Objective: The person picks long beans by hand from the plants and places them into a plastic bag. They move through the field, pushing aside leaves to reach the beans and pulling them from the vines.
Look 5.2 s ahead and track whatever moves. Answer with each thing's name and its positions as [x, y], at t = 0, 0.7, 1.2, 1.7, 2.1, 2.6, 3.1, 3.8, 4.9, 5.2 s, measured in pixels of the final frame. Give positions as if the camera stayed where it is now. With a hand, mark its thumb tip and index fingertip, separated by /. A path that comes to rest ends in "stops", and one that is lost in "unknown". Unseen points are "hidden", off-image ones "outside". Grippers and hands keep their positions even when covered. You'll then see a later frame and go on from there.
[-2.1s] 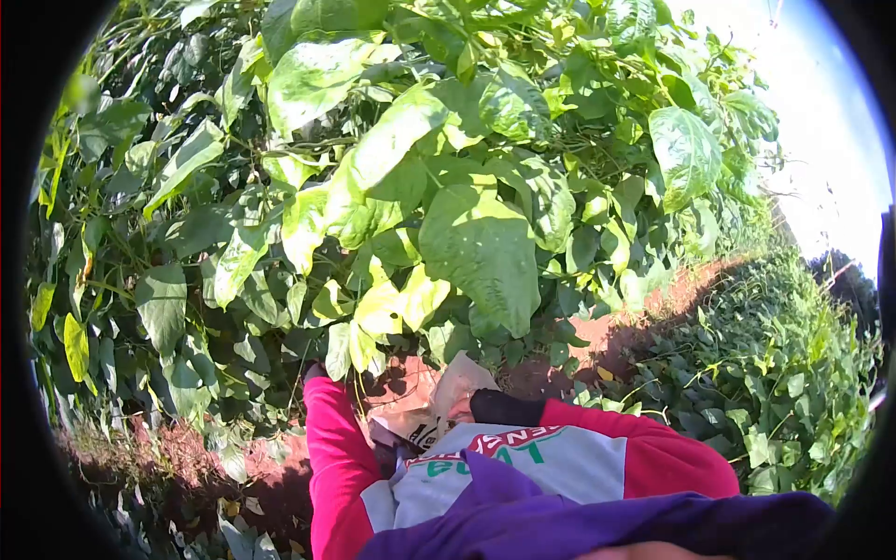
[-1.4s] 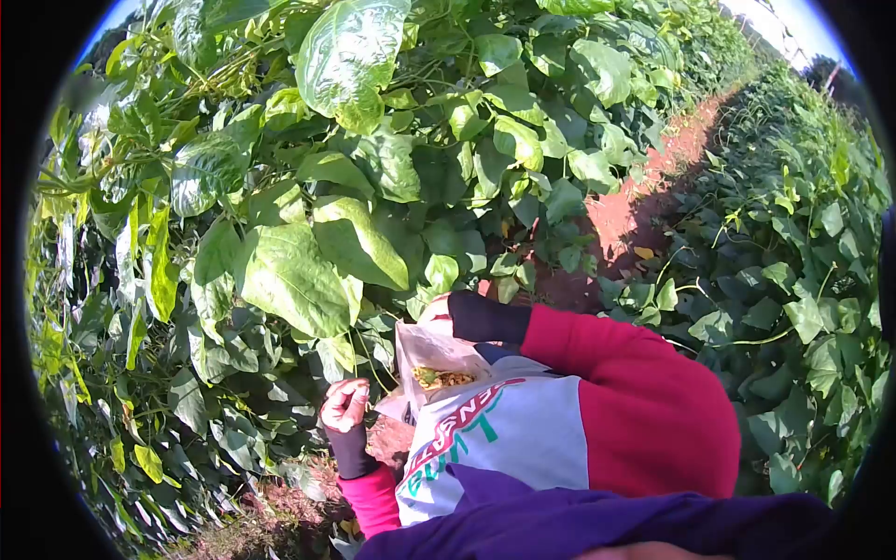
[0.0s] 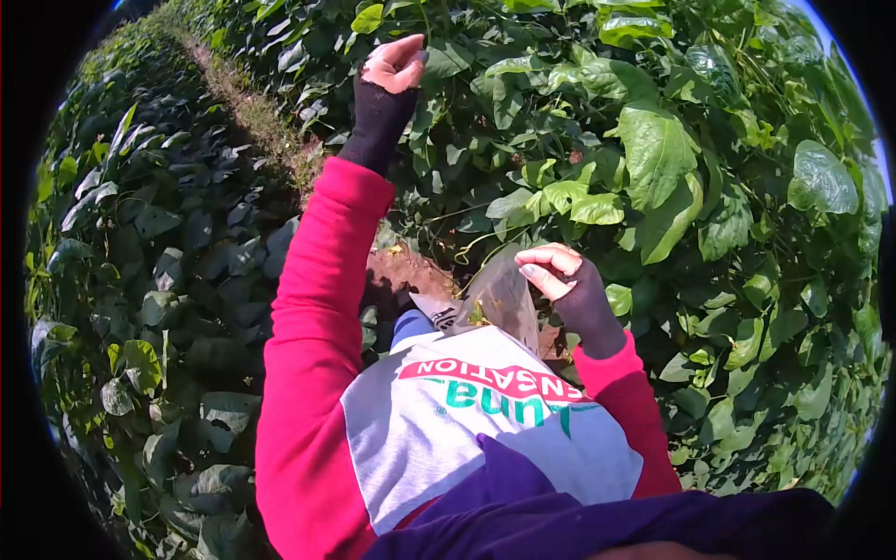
clear plastic bag: [493, 301] [493, 301] [394, 198] [317, 122] stops
left hand: [423, 57]/[420, 40] [409, 10]/[416, 11] [343, 102]/[358, 96] [270, 142]/[279, 139] [250, 117]/[255, 113] [280, 68]/[279, 61] [284, 57]/[287, 51] [273, 54]/[277, 53] outside outside
right hand: [529, 269]/[523, 262] outside [376, 175]/[376, 169] [343, 156]/[341, 154] [320, 134]/[317, 132] [296, 99]/[294, 99] [303, 77]/[308, 73] [295, 51]/[293, 48] outside outside

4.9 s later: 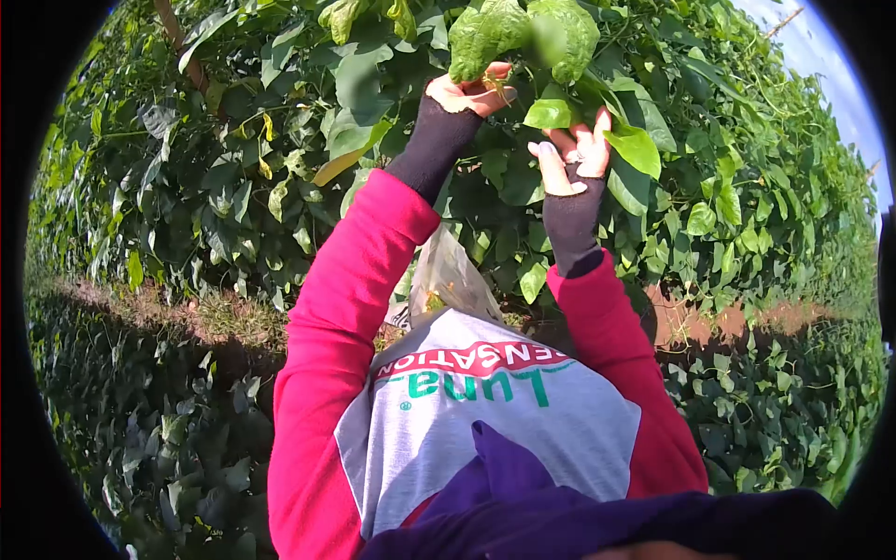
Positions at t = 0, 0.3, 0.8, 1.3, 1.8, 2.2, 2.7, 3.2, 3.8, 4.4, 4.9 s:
left hand: [505, 100]/[504, 72] [491, 119]/[499, 98] [468, 142]/[468, 129] [461, 154]/[456, 150] [457, 264]/[455, 269] [446, 144]/[447, 133] [452, 101]/[457, 93] [445, 129]/[450, 109] [431, 131]/[434, 110] [428, 132]/[431, 117] [419, 146]/[420, 135]
right hand: [544, 148]/[593, 113] [532, 140]/[539, 117] [502, 134]/[497, 123] [489, 143]/[483, 134] [558, 107]/[554, 91] [547, 115]/[550, 100] [497, 139]/[508, 123] [467, 118]/[458, 115] [455, 121]/[456, 120] [450, 127]/[449, 127] [455, 165]/[450, 161]

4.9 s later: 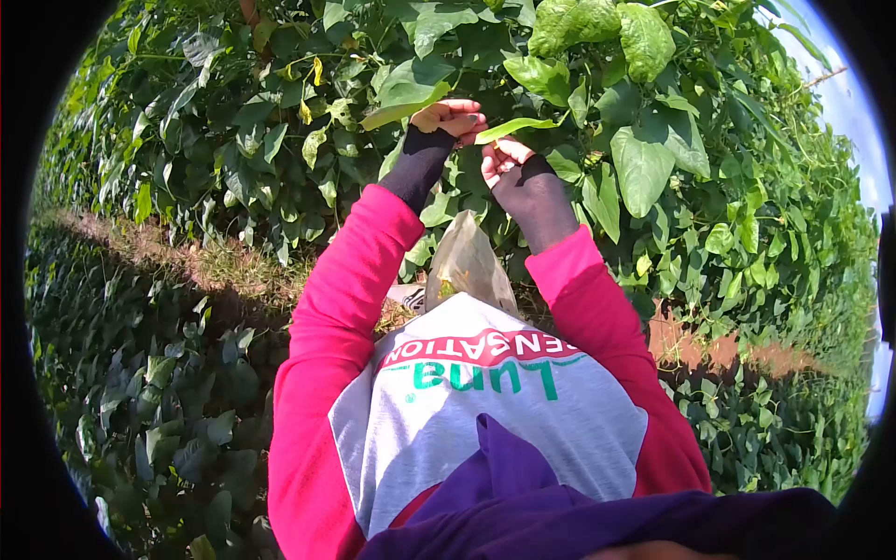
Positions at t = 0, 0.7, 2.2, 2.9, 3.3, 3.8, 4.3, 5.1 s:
clear plastic bag: [465, 266] [459, 274] [262, 302] [150, 219] [150, 219] [150, 219] [142, 208] [122, 220]
left hand: [474, 117]/[475, 107] [390, 247]/[387, 236] [173, 311]/[169, 301] [144, 69]/[152, 53] [138, 119]/[142, 99] [124, 113]/[126, 99] [116, 94]/[121, 83] [91, 122]/[94, 117]
right hand: [505, 143]/[500, 138] [481, 289]/[477, 287] [272, 298]/[265, 289] [162, 4]/[170, 4] [156, 4]/[155, 3] [143, 6]/[148, 1] [142, 208]/[145, 204] [124, 218]/[129, 211]

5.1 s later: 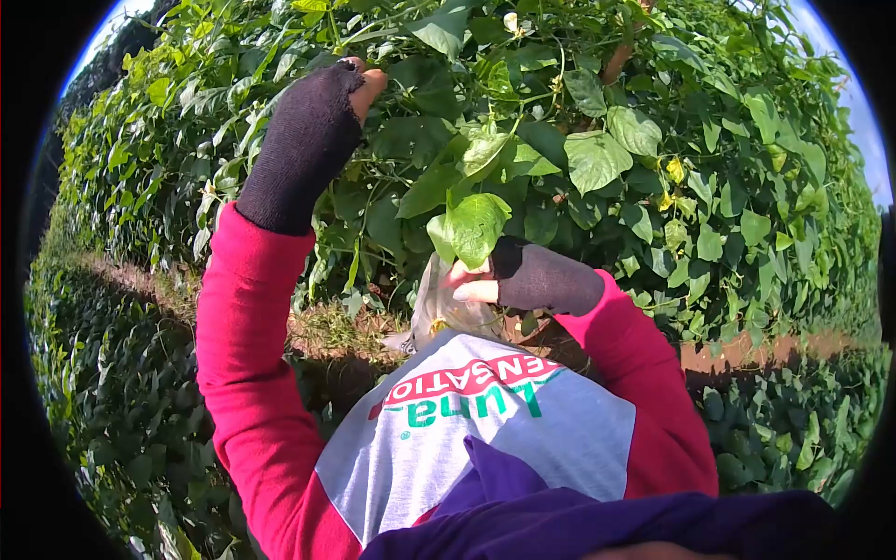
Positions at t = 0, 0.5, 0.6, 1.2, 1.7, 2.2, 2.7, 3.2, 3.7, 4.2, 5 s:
clear plastic bag: [451, 301] [414, 309] [414, 309] [418, 309] [413, 312] [420, 329] [450, 326] [463, 321] stops
bunch of long green beans: hidden hidden hidden [350, 170] [368, 207] [423, 247] [343, 233] [343, 233] [343, 233] [343, 233] hidden
left hand: [368, 91]/[372, 84] [385, 215]/[388, 205] [413, 276]/[415, 270] [424, 330]/[424, 325] [420, 334]/[423, 328] [414, 301]/[417, 278] [391, 312]/[390, 303] [425, 320]/[426, 302] [428, 304]/[431, 285] [346, 304]/[352, 309] [177, 274]/[174, 264]
right hand: [466, 298]/[456, 285] [460, 292]/[451, 285] [461, 287]/[452, 280] [379, 169]/[366, 175] [420, 154]/[384, 160] [466, 184]/[409, 186] [425, 296]/[418, 284] [545, 292]/[538, 285] [678, 190]/[678, 185] [495, 317]/[487, 305] [309, 300]/[308, 296]

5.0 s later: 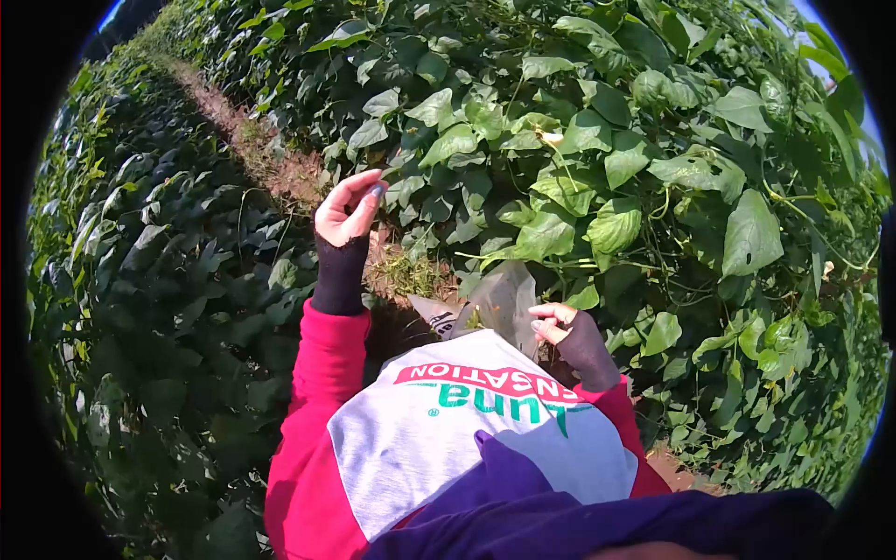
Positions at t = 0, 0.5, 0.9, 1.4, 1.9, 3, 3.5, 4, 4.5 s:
clear plastic bag: [497, 305] [497, 305] [497, 305] [497, 305] [497, 305] [497, 305] [372, 194] [376, 191] [417, 228]
left hand: [376, 191]/[376, 173] [313, 214]/[316, 202] [290, 181]/[294, 171] [294, 122]/[298, 115] [365, 61]/[375, 54] outside [347, 135]/[353, 139] [342, 147]/[348, 147] [330, 73]/[337, 74]
right hand: [538, 326]/[531, 315] [439, 233]/[431, 211] [436, 100]/[446, 81] [368, 74]/[366, 68] [485, 31]/[493, 27] [385, 81]/[385, 79] [372, 157]/[374, 156] [370, 159]/[369, 156] [410, 24]/[414, 16]

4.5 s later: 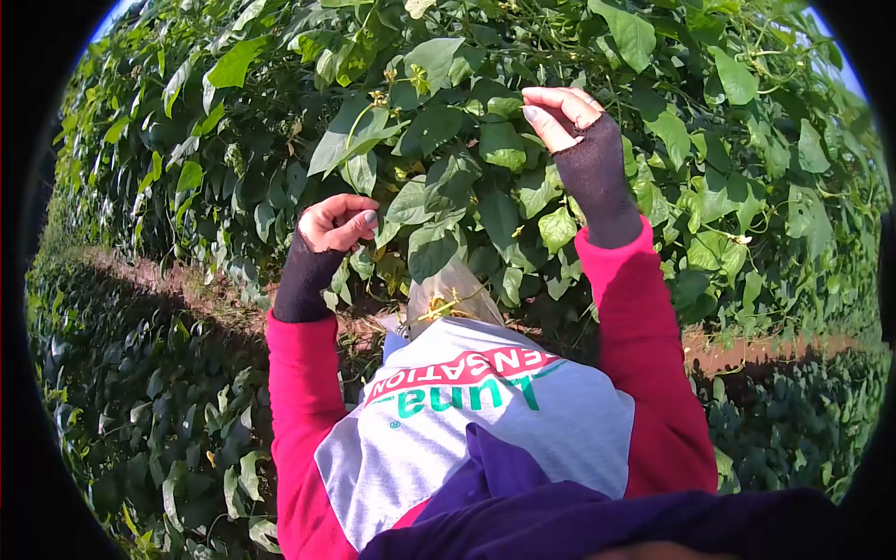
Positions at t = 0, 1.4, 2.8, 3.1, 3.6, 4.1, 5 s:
clear plastic bag: [451, 297] [451, 297] [360, 282] stops
left hand: [370, 214]/[374, 208] [298, 152]/[295, 144] [293, 274]/[296, 268] [286, 193]/[289, 179] [332, 141]/[342, 138] [330, 140]/[335, 139] [332, 125]/[335, 119]
right hand: [532, 113]/[526, 97] [402, 107]/[410, 86] [312, 286]/[311, 263] [342, 300]/[354, 274] [442, 367]/[458, 357] [424, 313]/[442, 299] [417, 283]/[424, 277]

